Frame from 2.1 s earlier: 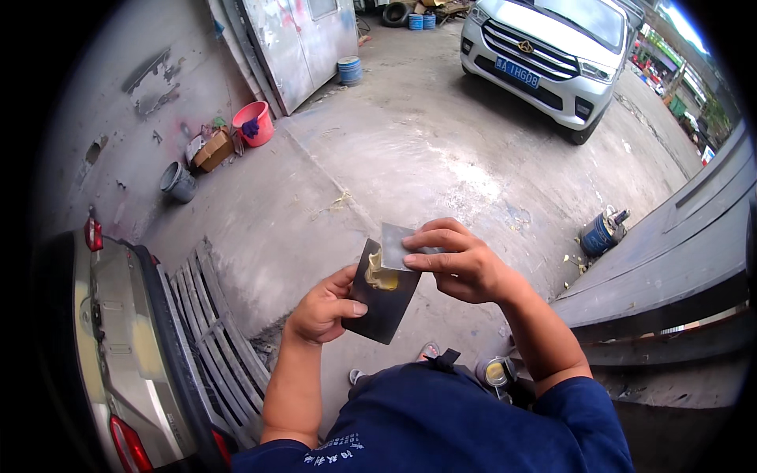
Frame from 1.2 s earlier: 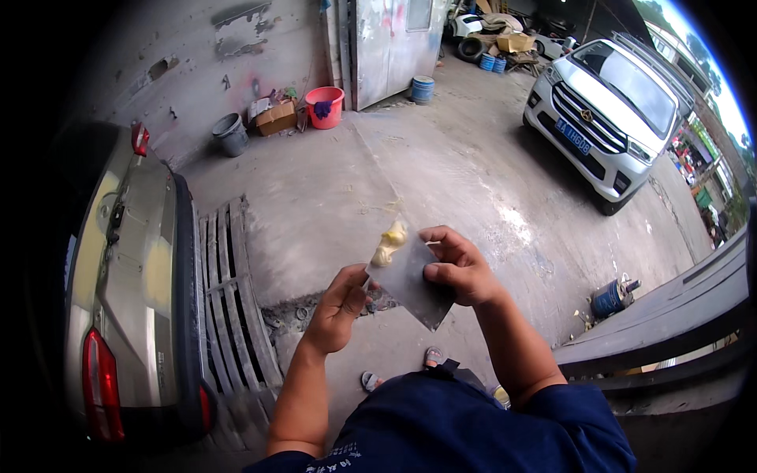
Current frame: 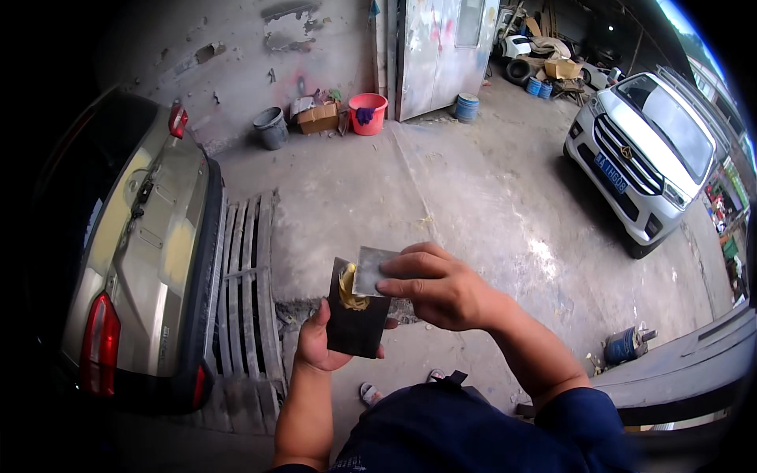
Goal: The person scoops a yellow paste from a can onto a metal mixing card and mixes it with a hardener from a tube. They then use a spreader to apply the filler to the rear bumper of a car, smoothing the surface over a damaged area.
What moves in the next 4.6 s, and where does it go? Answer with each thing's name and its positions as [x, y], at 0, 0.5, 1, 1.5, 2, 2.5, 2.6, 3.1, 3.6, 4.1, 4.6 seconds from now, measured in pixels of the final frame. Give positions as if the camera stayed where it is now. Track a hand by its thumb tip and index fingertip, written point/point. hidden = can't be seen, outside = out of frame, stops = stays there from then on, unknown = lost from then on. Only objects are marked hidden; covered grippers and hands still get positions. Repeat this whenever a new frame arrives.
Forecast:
dark metal mixing card: [356, 311] [357, 287] [366, 322] [355, 286] [370, 322] [370, 284] [378, 307] [380, 326] [375, 307] [376, 321] [374, 337]
gray metal spreader: [381, 273] [414, 314] [402, 296] [394, 261] [393, 280] [412, 319] [409, 308] [400, 279] [424, 317] [411, 311] [395, 297]
left hand: [318, 299]/[369, 285] [327, 295]/[364, 265] [329, 310]/[381, 301] [342, 298]/[355, 274] [332, 303]/[382, 297] [348, 302]/[378, 271] [372, 315]/[381, 282] [340, 313]/[390, 305] [365, 307]/[368, 282] [361, 313]/[384, 288] [334, 323]/[387, 315]
right hand: [425, 296]/[389, 282] [426, 309]/[414, 286] [430, 314]/[404, 304] [416, 292]/[398, 267] [429, 302]/[401, 290] [420, 316]/[413, 293] [418, 301]/[409, 278] [431, 297]/[408, 284] [428, 311]/[417, 290] [418, 303]/[411, 284] [422, 316]/[393, 304]

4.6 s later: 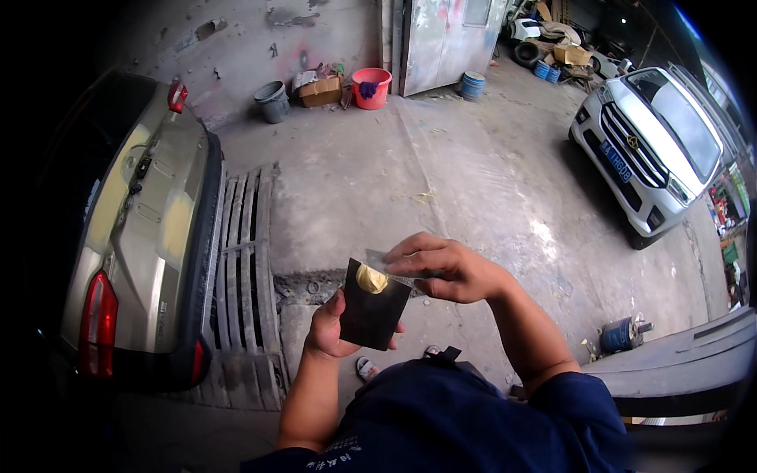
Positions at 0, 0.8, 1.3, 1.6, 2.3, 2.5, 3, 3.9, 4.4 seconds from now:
dark metal mixing card: [374, 306] [347, 297] [336, 275] [368, 287] [342, 267] [333, 259] [347, 302] [354, 298] [319, 260]
gray metal spreader: [396, 265] [365, 260] [405, 288] [395, 269] [370, 263] [352, 254] [384, 246] [361, 249] [332, 253]
left hand: [333, 290]/[387, 284] [308, 279]/[356, 265] [298, 278]/[343, 246] [363, 291]/[369, 261] [328, 270]/[342, 246] [319, 270]/[333, 244] [305, 288]/[358, 276] [311, 287]/[365, 277] [303, 273]/[319, 250]
right hand: [424, 286]/[394, 272] [410, 285]/[371, 269] [421, 283]/[408, 253] [409, 261]/[395, 233] [394, 290]/[368, 268] [381, 285]/[351, 263] [422, 268]/[393, 253] [392, 272]/[364, 253] [360, 285]/[335, 262]

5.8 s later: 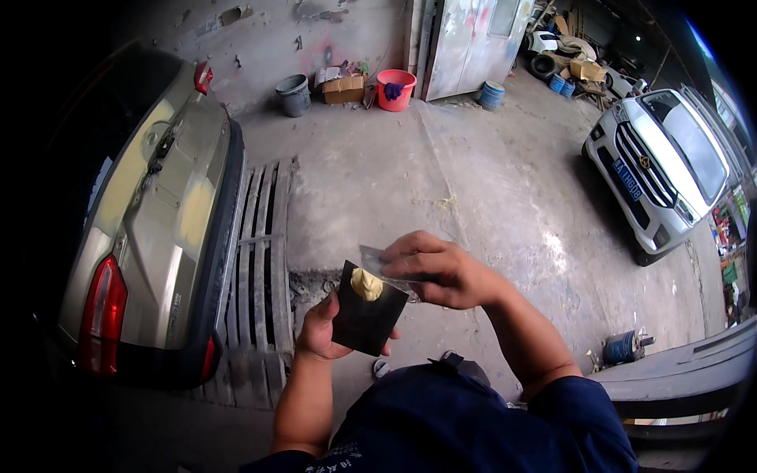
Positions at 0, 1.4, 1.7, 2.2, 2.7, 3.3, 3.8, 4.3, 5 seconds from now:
dark metal mixing card: [368, 310] [314, 237] [286, 254] [190, 270] [181, 279] [160, 249] [145, 278] [137, 262] [135, 255]
gray metal spreader: [390, 265] [335, 166] [283, 210] [183, 229] [164, 237] [183, 240] [139, 246] [128, 245] [162, 220]
left hand: [326, 294]/[380, 286] [290, 234]/[311, 222] [251, 263]/[284, 235] [184, 283]/[186, 264] [155, 283]/[180, 255] [153, 252]/[160, 237] [128, 282]/[149, 260] [130, 272]/[137, 257] [117, 263]/[139, 242]
right hand: [419, 285]/[391, 274] [354, 166]/[336, 153] [314, 208]/[283, 210] [215, 247]/[185, 240] [196, 231]/[167, 239] [186, 231]/[176, 226] [159, 246]/[137, 247] [146, 257]/[130, 248] [170, 212]/[162, 202]

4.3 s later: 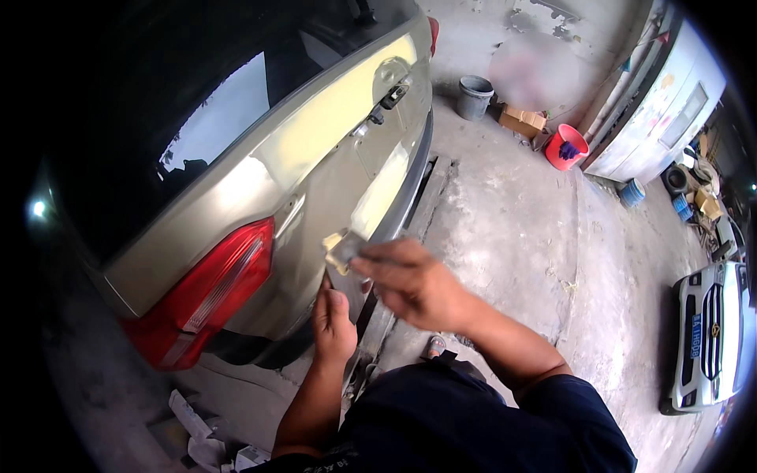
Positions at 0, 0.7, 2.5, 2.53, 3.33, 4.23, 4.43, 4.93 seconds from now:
dark metal mixing card: [345, 274] [362, 275] [211, 276] [208, 275] [189, 266] stops
gray metal spreader: [351, 252] [447, 255] [378, 237] [372, 234] [312, 197] [310, 206] stops
left hand: [331, 292]/[337, 258] [323, 281]/[361, 246] [212, 303]/[195, 253] [208, 298]/[191, 249] [190, 281]/[171, 240] stops
right hand: [387, 292]/[361, 265] [469, 255]/[453, 226] [380, 265]/[378, 239] [375, 261]/[372, 235] [312, 224]/[300, 204] [311, 231]/[297, 211] stops

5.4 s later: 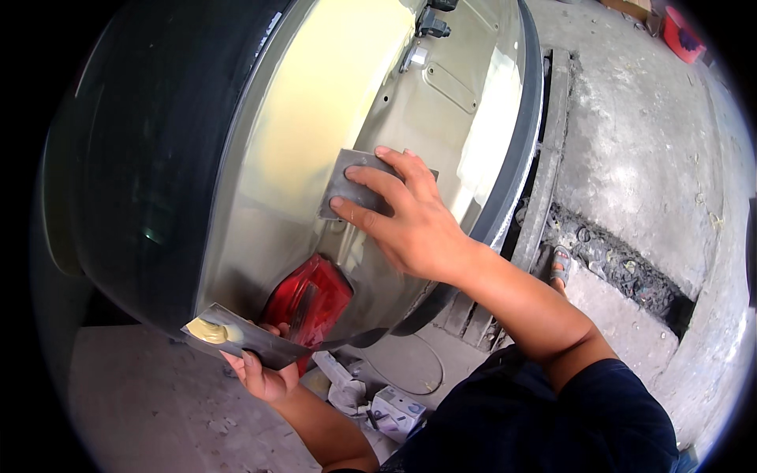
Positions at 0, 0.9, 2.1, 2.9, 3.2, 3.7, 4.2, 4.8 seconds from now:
dark metal mixing card: [245, 337] [246, 340] [244, 340] [243, 338] [243, 338] [250, 336] [281, 335] [282, 354]
gray metal spreader: [367, 188] [377, 157] [398, 142] [371, 184] [369, 192] [391, 227] [405, 132] [347, 223]
left hand: [250, 356]/[219, 320] [249, 356]/[222, 320] [248, 356]/[224, 321] [247, 357]/[224, 322] [247, 356]/[222, 321] [255, 355]/[228, 316] [283, 355]/[248, 310] [285, 378]/[253, 333]
right hand: [383, 227]/[346, 210] [392, 195]/[357, 178] [411, 172]/[376, 154] [384, 216]/[350, 201] [381, 228]/[347, 210] [394, 277]/[367, 248] [400, 182]/[393, 134] [354, 264]/[335, 230]

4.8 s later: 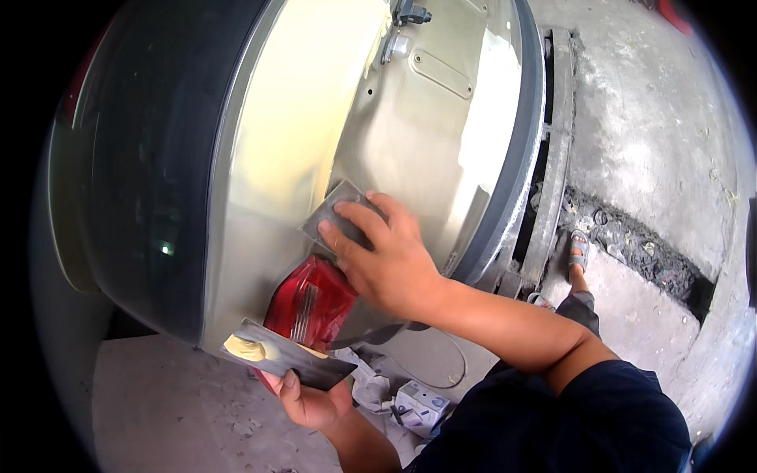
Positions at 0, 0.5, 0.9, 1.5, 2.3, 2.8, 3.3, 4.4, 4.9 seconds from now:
dark metal mixing card: [287, 355] [286, 336] [290, 346] [292, 343] [292, 346] [294, 345] [292, 330] [302, 327] [338, 340]
gray metal spreader: [343, 221] [362, 345] [358, 171] [383, 116] [376, 134] [349, 225] [381, 254] [360, 253] [409, 264]
left hand: [290, 378]/[259, 335] [296, 360]/[271, 321] [290, 366]/[259, 329] [294, 364]/[264, 327] [297, 369]/[265, 330] [296, 365]/[267, 326] [298, 353]/[269, 313] [305, 350]/[279, 307] [338, 362]/[320, 313]
right hand: [354, 261]/[330, 229] [404, 355]/[365, 332] [368, 218]/[351, 178] [382, 157]/[376, 115] [379, 183]/[369, 144] [366, 263]/[342, 237] [412, 286]/[387, 259] [387, 302]/[361, 266] [432, 285]/[392, 258]

